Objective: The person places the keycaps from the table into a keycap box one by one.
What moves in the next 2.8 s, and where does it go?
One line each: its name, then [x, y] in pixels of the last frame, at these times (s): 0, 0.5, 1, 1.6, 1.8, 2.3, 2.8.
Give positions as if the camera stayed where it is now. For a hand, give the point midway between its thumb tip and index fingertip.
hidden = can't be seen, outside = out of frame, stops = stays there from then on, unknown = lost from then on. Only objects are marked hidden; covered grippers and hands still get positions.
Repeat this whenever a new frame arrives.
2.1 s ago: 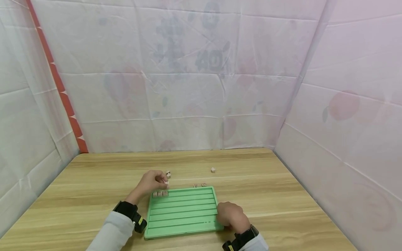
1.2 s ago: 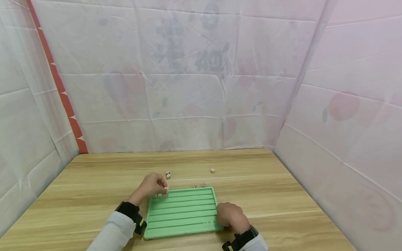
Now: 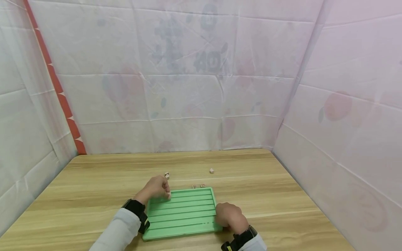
left hand: [173, 198] [173, 198] [173, 199] [175, 190] [175, 187] [173, 179] [174, 174]

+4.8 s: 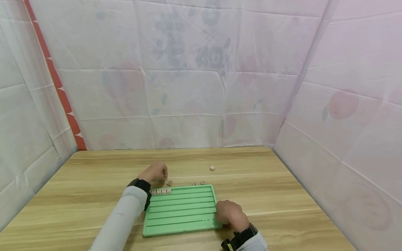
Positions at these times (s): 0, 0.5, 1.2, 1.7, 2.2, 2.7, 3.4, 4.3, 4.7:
small cream keycap: hidden [164, 176] [165, 170] [168, 173] [167, 172] [168, 174] [170, 176] [173, 179] [174, 186]
left hand: [169, 181] [168, 179] [172, 175] [175, 175] [174, 175] [174, 178] [175, 180] [178, 183] [179, 190]

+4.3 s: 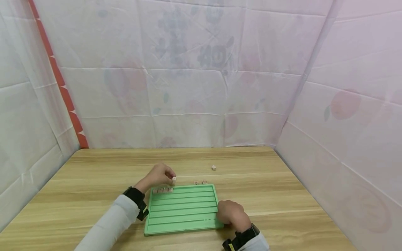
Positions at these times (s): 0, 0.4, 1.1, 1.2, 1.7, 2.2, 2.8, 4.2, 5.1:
small cream keycap: [174, 178] [175, 185] [176, 189] stops
left hand: [179, 182] [180, 190] [180, 193] [180, 194] [179, 195] [182, 192] [182, 193] [181, 190] [182, 181]

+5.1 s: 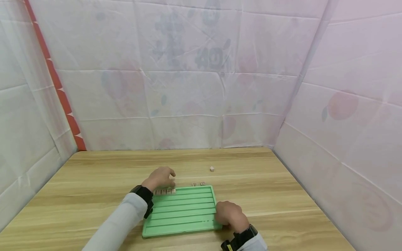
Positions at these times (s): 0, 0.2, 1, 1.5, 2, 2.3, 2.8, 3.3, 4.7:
small cream keycap: hidden hidden hidden [169, 182] [170, 177] [172, 176] [171, 181] [173, 182] [175, 188]
left hand: [180, 183] [180, 182] [169, 185] [173, 186] [177, 185] [180, 184] [176, 185] [178, 187] [179, 192]

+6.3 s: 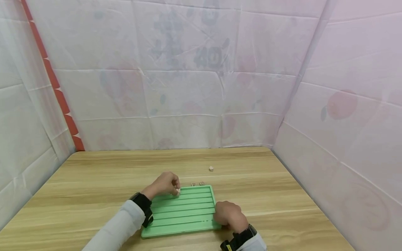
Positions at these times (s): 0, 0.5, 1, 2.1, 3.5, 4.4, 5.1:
left hand: [184, 195] [183, 195] [184, 194] [174, 188] [150, 211] [148, 224] [148, 226]

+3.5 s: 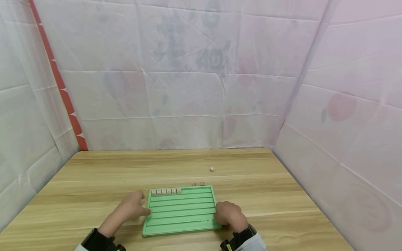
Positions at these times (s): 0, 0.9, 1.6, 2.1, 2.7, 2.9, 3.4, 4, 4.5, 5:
left hand: [151, 209] [149, 223] stops
right hand: [226, 222] [226, 221] [226, 221] [227, 221] [226, 221] [227, 220] [227, 210] [226, 203] [221, 187] [219, 176]

